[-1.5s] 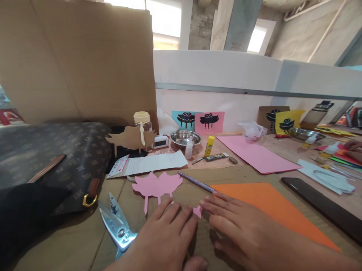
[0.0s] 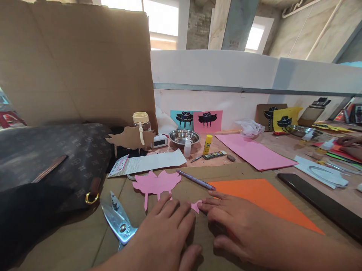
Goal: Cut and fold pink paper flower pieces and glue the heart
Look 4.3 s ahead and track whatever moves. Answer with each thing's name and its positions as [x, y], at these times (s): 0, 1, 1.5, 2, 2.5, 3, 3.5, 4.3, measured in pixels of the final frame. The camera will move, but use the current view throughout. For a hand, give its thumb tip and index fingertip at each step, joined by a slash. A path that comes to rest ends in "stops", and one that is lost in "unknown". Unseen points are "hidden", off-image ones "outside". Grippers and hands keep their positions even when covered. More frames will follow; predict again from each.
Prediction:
small pink paper piece: [196, 206] [197, 205] [197, 205] [197, 204] [195, 209] [195, 211] [197, 212] [198, 214]
left hand: [202, 248]/[197, 215] [202, 247]/[199, 220] [202, 247]/[200, 220] [192, 229]/[199, 205] [189, 208]/[189, 220] [188, 208]/[188, 219] [191, 222]/[197, 221] [192, 231]/[202, 219]
right hand: [214, 244]/[202, 221] [214, 203]/[210, 199] [200, 204]/[196, 195] [202, 197]/[196, 194] [205, 200]/[201, 198] [198, 204]/[201, 214] [199, 204]/[204, 213] [203, 206]/[206, 205]

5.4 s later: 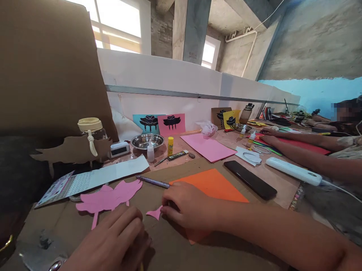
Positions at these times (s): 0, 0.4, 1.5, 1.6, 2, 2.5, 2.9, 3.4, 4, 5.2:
left hand: [140, 233]/[140, 243] [122, 238]/[123, 252] [103, 202]/[111, 176] [101, 199]/[114, 175] [105, 190]/[109, 176] [102, 181]/[106, 177] [147, 227]/[152, 225] [153, 241]/[155, 220] [151, 247]/[156, 221] [151, 254]/[158, 223]
right hand: [162, 211]/[165, 210] [165, 216]/[169, 215] [165, 210]/[166, 213] [165, 211]/[166, 213] [166, 211]/[166, 213] [169, 209]/[169, 210] [173, 229]/[169, 231] [169, 228]/[166, 226] [169, 261]/[165, 231] [169, 246]/[167, 223]

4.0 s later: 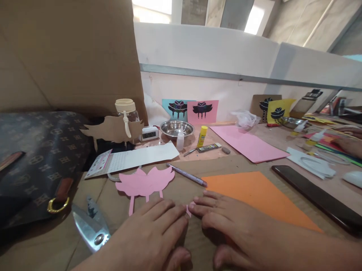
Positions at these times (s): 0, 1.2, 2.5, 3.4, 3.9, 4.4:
left hand: [189, 251]/[192, 221] [189, 259]/[193, 222] [191, 253]/[196, 214] [188, 249]/[193, 226] [189, 251]/[193, 222] [188, 250]/[191, 227]
right hand: outside/[201, 234] [211, 259]/[203, 225] [210, 249]/[204, 225] [205, 251]/[198, 218] [194, 231]/[188, 205] [189, 223]/[188, 201]

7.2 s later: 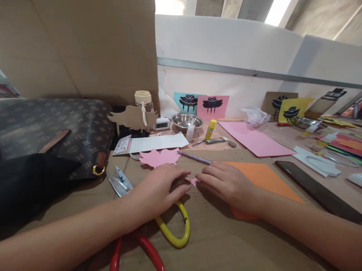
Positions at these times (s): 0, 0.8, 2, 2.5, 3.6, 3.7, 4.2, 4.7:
white sheet of pearl stickers: [153, 143] [160, 142] [156, 142] [157, 141] [156, 142] [157, 143] [154, 133] [162, 128]
yellow glue stick: [210, 130] [210, 130] hidden [224, 119] stops
small white glue bottle: [190, 132] [190, 132] [190, 132] [190, 132] [211, 129] stops
left hand: [187, 186]/[191, 175] [141, 150]/[142, 137] [143, 152]/[144, 138] [143, 152]/[144, 139] [143, 152]/[143, 136] [143, 153]/[143, 135] [148, 147]/[144, 118] [148, 145]/[144, 113]
right hand: [203, 184]/[199, 182] [205, 163]/[200, 152] unknown

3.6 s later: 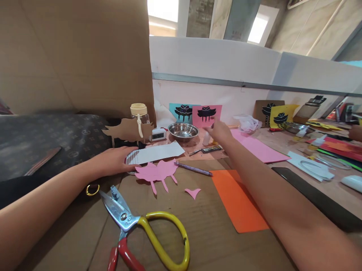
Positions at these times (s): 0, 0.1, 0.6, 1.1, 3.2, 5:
white sheet of pearl stickers: [153, 154] [153, 154] [150, 145] [158, 140] [159, 141] [185, 257]
left hand: [139, 165]/[140, 148] [139, 166]/[139, 146] [145, 160]/[141, 131] [144, 158]/[140, 127] [136, 145]/[135, 142] unknown
right hand: [205, 125]/[211, 118] [207, 117]/[212, 111] [181, 136]/[185, 140] [186, 128]/[187, 136] [183, 132]/[185, 133] [214, 215]/[220, 224]

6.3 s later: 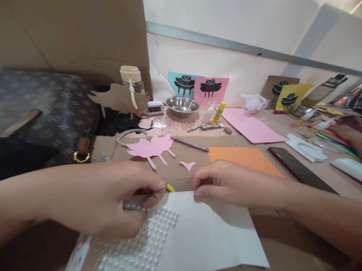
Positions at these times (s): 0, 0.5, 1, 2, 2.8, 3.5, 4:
white sheet of pearl stickers: [173, 233] [162, 242] [163, 242] [164, 241] [164, 241] [172, 224] [177, 215]
left hand: [126, 210]/[137, 211] [140, 212]/[145, 206] [141, 210]/[146, 204] [143, 210]/[146, 205] [142, 209]/[147, 205] [139, 208]/[148, 204] [141, 204]/[151, 201]
right hand: [191, 197]/[199, 200] [192, 197]/[192, 203] [197, 192]/[195, 201] [195, 197]/[194, 202] [196, 195]/[195, 200] [201, 196]/[196, 201] [193, 200]/[193, 204]

